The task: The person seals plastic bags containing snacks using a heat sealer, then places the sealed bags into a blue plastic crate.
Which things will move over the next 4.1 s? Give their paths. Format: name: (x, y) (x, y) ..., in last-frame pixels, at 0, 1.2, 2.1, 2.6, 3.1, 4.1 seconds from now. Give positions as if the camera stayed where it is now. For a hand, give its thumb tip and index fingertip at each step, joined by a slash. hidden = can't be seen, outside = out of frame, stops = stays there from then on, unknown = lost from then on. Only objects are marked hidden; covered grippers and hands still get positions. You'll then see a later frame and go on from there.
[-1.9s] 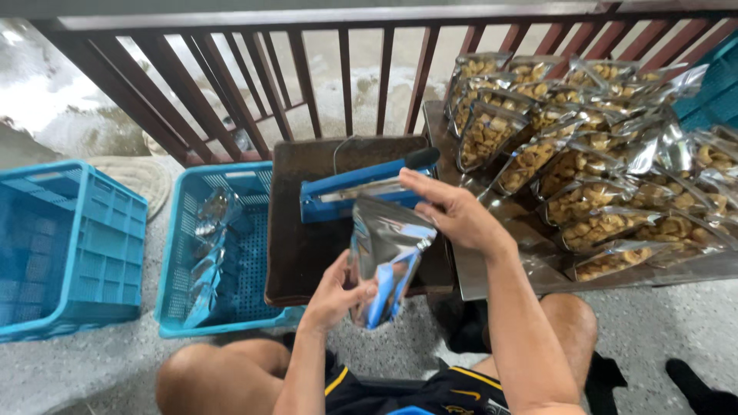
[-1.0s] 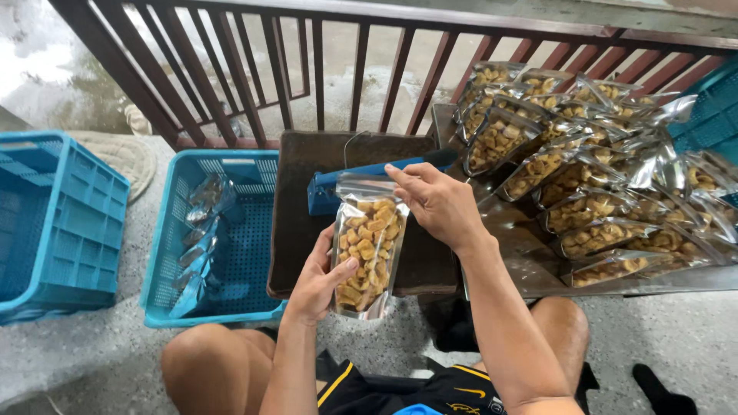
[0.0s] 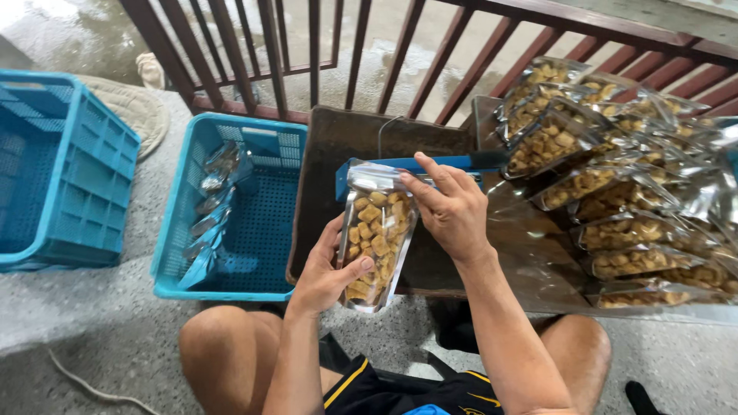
clear and silver snack pouch: (375, 239) (247, 201) (211, 190) hidden hidden hidden
clear and silver snack pouch: (634, 261) (634, 261) (634, 261) (634, 261) (634, 261) (436, 245)
left hand: (371, 261)/(357, 213) (213, 200)/(217, 195) (165, 208)/(175, 209) (161, 197)/(160, 194) (408, 184)/(403, 173) (465, 276)/(452, 234)
right hand: (414, 191)/(404, 174) (257, 205)/(254, 211) (210, 190)/(218, 196) (283, 166)/(284, 149) (584, 212)/(589, 193) (487, 209)/(473, 196)

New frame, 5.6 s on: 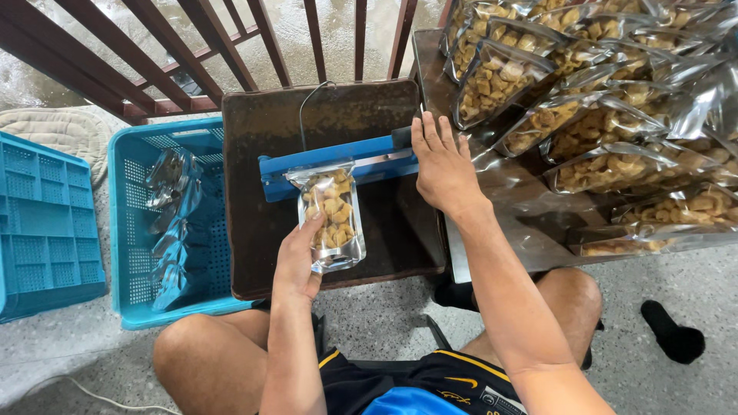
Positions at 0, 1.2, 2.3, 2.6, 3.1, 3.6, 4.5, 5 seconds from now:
clear and silver snack pouch: (330, 217) (329, 221) (331, 222) (336, 224) (339, 221) (342, 218) (347, 227) (358, 231)
left hand: (318, 214)/(333, 208) (318, 220)/(330, 213) (319, 221)/(331, 212) (325, 225)/(334, 214) (327, 223)/(338, 214) (331, 217)/(341, 211) (340, 240)/(347, 232) (369, 277)/(334, 233)
right hand: (431, 163)/(419, 120) (431, 170)/(415, 127) (431, 174)/(416, 128) (429, 176)/(415, 133) (434, 177)/(420, 132) (437, 177)/(421, 132) (444, 158)/(427, 104) (349, 221)/(350, 207)

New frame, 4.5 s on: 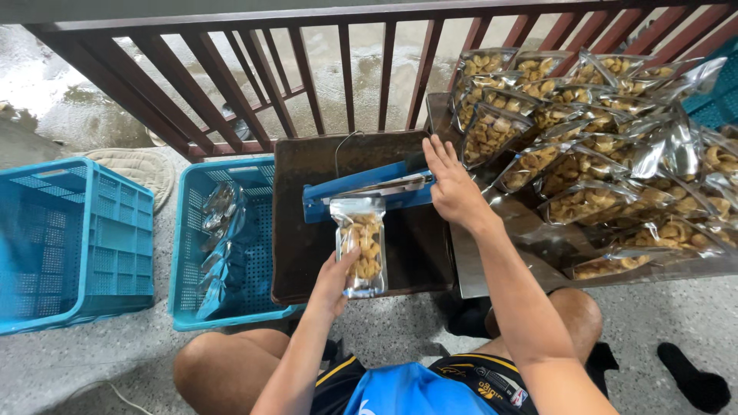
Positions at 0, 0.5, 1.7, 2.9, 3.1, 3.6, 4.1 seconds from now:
clear and silver snack pouch: (361, 247) (370, 250) (354, 237) (351, 235) (352, 235) (353, 238) (388, 245)
left hand: (356, 249)/(362, 245) (379, 278)/(351, 243) (361, 248)/(347, 241) (360, 245)/(345, 237) (360, 244)/(346, 238) (360, 247)/(346, 240) (391, 274)/(372, 246)
right hand: (441, 185)/(427, 143) (365, 232)/(365, 224) (438, 187)/(429, 151) (439, 195)/(426, 161) (441, 196)/(425, 159) (437, 196)/(424, 161) (444, 187)/(434, 155)

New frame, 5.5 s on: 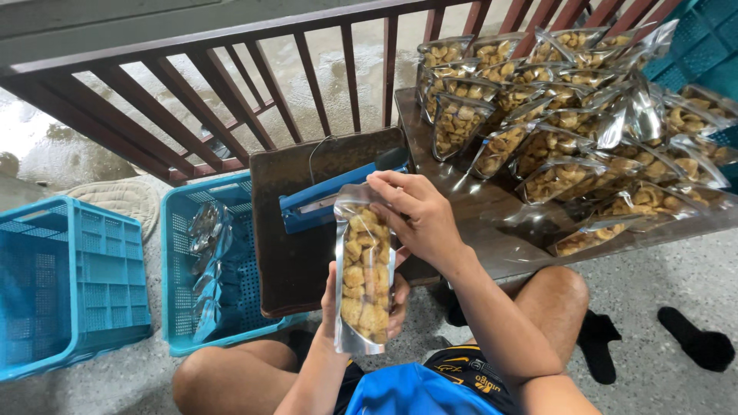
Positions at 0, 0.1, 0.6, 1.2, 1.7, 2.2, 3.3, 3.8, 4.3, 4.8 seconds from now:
clear and silver snack pouch: (366, 271) (369, 268) (380, 271) (365, 279) (320, 238) (231, 235) (225, 266) (208, 256) hidden hidden
left hand: (326, 263)/(409, 249) (329, 260)/(414, 250) (340, 259)/(426, 250) (323, 265)/(414, 256) (303, 247)/(286, 218) (201, 232)/(227, 223) (157, 252)/(177, 252) (143, 246)/(164, 246) (139, 210)/(151, 201) (323, 173)/(322, 169)
right hand: (375, 211)/(370, 179) (381, 207)/(376, 177) (402, 198)/(411, 181) (394, 211)/(404, 194) (327, 226)/(323, 219) (236, 206)/(232, 185) (231, 269)/(251, 249) (196, 263)/(234, 246) (203, 236)/(192, 221) (611, 244)/(592, 206)

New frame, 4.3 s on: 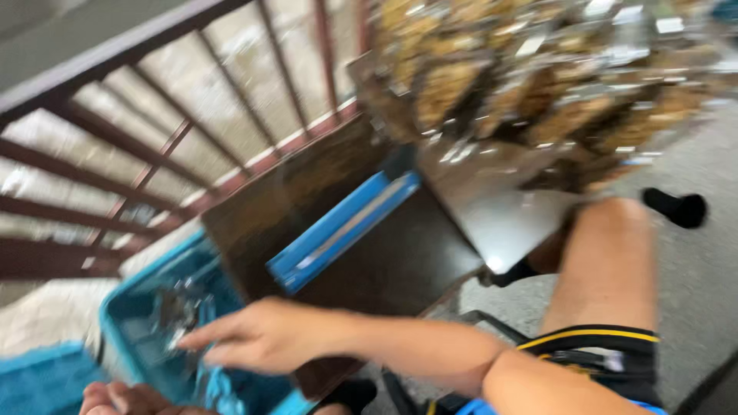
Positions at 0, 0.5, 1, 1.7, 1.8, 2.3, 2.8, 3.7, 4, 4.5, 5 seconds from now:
clear and silver snack pouch: (625, 164) (625, 164) (616, 161) (599, 160) (560, 180) (460, 250) (410, 250) (363, 269) stops
left hand: (110, 367)/(120, 342) (346, 224)/(339, 217) (562, 105)/(558, 93) (605, 203)/(579, 126) (576, 208)/(552, 159) (458, 261)/(441, 233) (407, 251)/(405, 243) (355, 274)/(357, 257) (353, 278)/(357, 261) stops
right hand: (215, 357)/(188, 342) (664, 158)/(629, 124) (642, 152)/(619, 147) (651, 134)/(615, 136) (605, 142)/(575, 138) (432, 184)/(420, 187) (431, 131)/(403, 106) (428, 173)/(397, 133) stops

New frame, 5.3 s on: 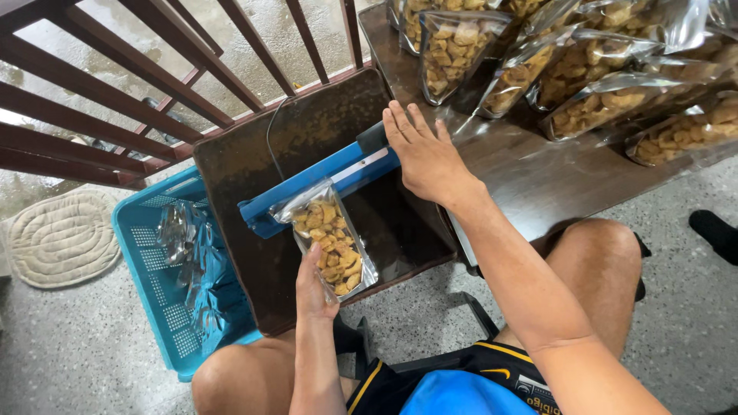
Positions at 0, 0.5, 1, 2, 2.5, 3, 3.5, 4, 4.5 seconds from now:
clear and silver snack pouch: (330, 242) (327, 242) (332, 239) (335, 240) (335, 238) (329, 242) (352, 251) (340, 251) (334, 243)
blue heat sealer: (322, 184) (320, 184) (323, 186) (324, 182) (329, 181) (323, 185) (315, 182) (308, 201) (308, 201)
left hand: (316, 246)/(329, 229) (315, 244)/(327, 229) (316, 245)/(328, 230) (321, 243)/(334, 228) (319, 239)/(339, 225) (316, 244)/(331, 231) (353, 264)/(347, 235) (362, 273)/(315, 245) (363, 283)/(278, 259)
right hand: (413, 156)/(388, 111) (414, 161)/(388, 114) (412, 160)/(388, 115) (420, 158)/(391, 113) (416, 154)/(391, 110) (421, 162)/(391, 115) (426, 153)/(395, 101) (372, 189)/(371, 213) (367, 218)/(347, 206)

